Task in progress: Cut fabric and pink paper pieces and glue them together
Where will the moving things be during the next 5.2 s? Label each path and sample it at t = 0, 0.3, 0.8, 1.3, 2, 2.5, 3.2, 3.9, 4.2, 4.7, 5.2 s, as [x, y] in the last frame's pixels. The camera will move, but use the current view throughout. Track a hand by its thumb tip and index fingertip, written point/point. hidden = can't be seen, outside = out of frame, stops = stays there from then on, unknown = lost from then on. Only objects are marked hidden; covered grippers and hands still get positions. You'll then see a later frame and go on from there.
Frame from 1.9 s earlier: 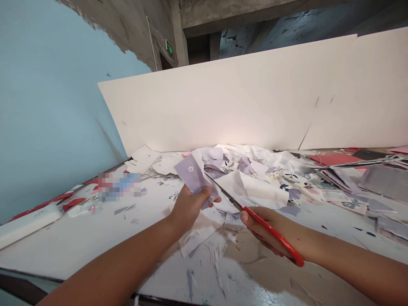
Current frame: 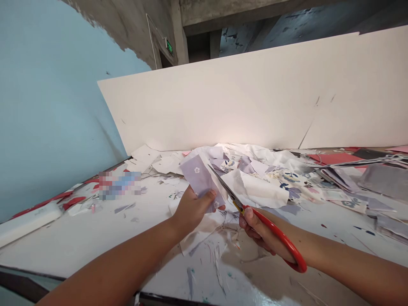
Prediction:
purple flower-print fabric piece: [201, 178] [201, 179] [201, 180] [201, 180] [204, 181] [205, 182] [206, 182] [206, 183] [209, 185] [213, 188] [214, 189]
left hand: [217, 189]/[215, 193] [217, 190]/[216, 195] [219, 190]/[218, 195] [218, 189]/[217, 195] [221, 193]/[220, 199] [223, 195]/[225, 201] [222, 195]/[223, 201] [223, 197]/[225, 201] [227, 199]/[228, 203] [232, 206]/[233, 205] [231, 207]/[232, 207]

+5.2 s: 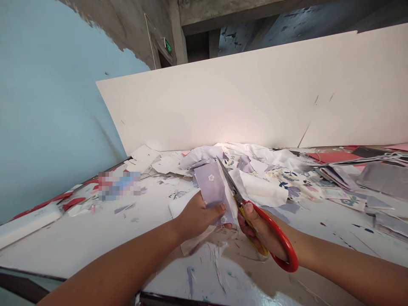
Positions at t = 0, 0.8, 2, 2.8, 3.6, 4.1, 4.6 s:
purple flower-print fabric piece: [214, 189] [211, 186] [213, 188] [198, 179] [185, 172] [187, 173] [189, 176]
left hand: [230, 206]/[232, 207] [230, 204]/[230, 204] [229, 206]/[233, 205] [212, 186]/[214, 188] [200, 176]/[200, 175] [203, 179]/[203, 180] [208, 182]/[206, 184]
right hand: [245, 202]/[249, 226] [242, 209]/[243, 231] [238, 205]/[250, 229] [249, 202]/[245, 218] unknown

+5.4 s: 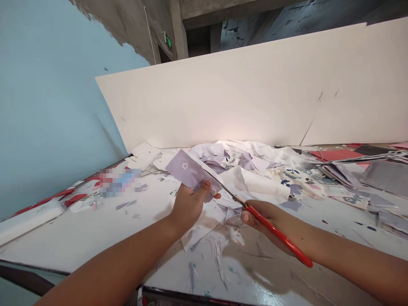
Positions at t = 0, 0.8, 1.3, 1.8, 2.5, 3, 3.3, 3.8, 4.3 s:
purple flower-print fabric piece: [191, 173] [191, 174] [191, 174] [191, 173] [199, 177] [200, 178] stops
left hand: [211, 181]/[210, 183] [209, 180]/[210, 183] [207, 178]/[208, 184] [206, 178]/[208, 184] [213, 183]/[214, 190] [215, 184]/[216, 191] [215, 184]/[216, 191] [213, 184]/[214, 190] [215, 186]/[216, 193]
right hand: [239, 216]/[252, 224] [237, 218]/[255, 226] [237, 217]/[254, 227] [238, 217]/[259, 228] [243, 214]/[256, 231] [241, 211]/[258, 229] [237, 213]/[256, 229] stops

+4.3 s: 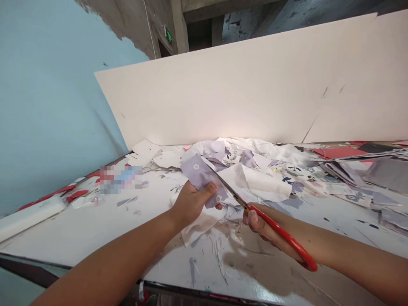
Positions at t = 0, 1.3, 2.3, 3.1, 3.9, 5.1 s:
purple flower-print fabric piece: [202, 177] [207, 180] [208, 182] [214, 187] [215, 188] [218, 189]
left hand: [217, 182]/[217, 190] [223, 189]/[225, 199] [226, 192]/[224, 200] [230, 201]/[229, 207] stops
right hand: [245, 211]/[257, 229] [240, 207]/[259, 227] [252, 206]/[256, 232] [250, 200]/[254, 229] [249, 200]/[258, 231] [255, 209]/[251, 239]

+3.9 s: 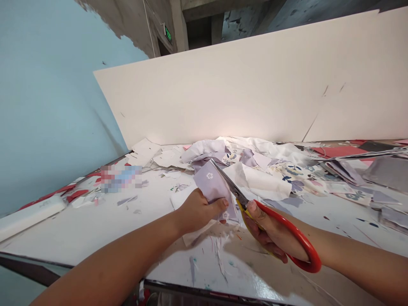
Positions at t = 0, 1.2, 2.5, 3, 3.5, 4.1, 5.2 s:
red and yellow handled scissors: [254, 209] [255, 209] hidden [257, 203] [262, 179] [248, 154] [253, 162]
purple flower-print fabric piece: [215, 187] [218, 188] [218, 194] [221, 199] [234, 223] [220, 189] [191, 173]
left hand: [230, 201]/[228, 207] [231, 203]/[231, 206] [232, 212]/[230, 214] [232, 211]/[230, 214] [244, 247]/[241, 246] [223, 186]/[223, 191] [184, 164]/[183, 167]
right hand: [249, 199]/[258, 230] [255, 208]/[251, 239] unknown

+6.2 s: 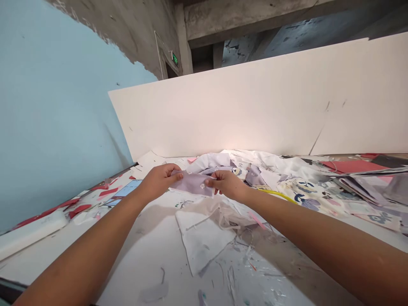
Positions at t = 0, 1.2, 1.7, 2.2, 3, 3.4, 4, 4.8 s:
purple flower-print fabric piece: [194, 184] hidden hidden [225, 184] [207, 200] [201, 196] [200, 206] [195, 199]
white fabric remnant: [214, 217] [208, 185] hidden hidden [246, 183] stops
left hand: [183, 174]/[182, 176] [205, 169]/[201, 169] [183, 169]/[178, 167] [222, 187]/[219, 179] [215, 210]/[206, 203] [200, 207]/[197, 207] [183, 199]/[181, 199] [181, 195]/[182, 188]
right hand: [205, 181]/[212, 186] [215, 192]/[214, 178] unknown

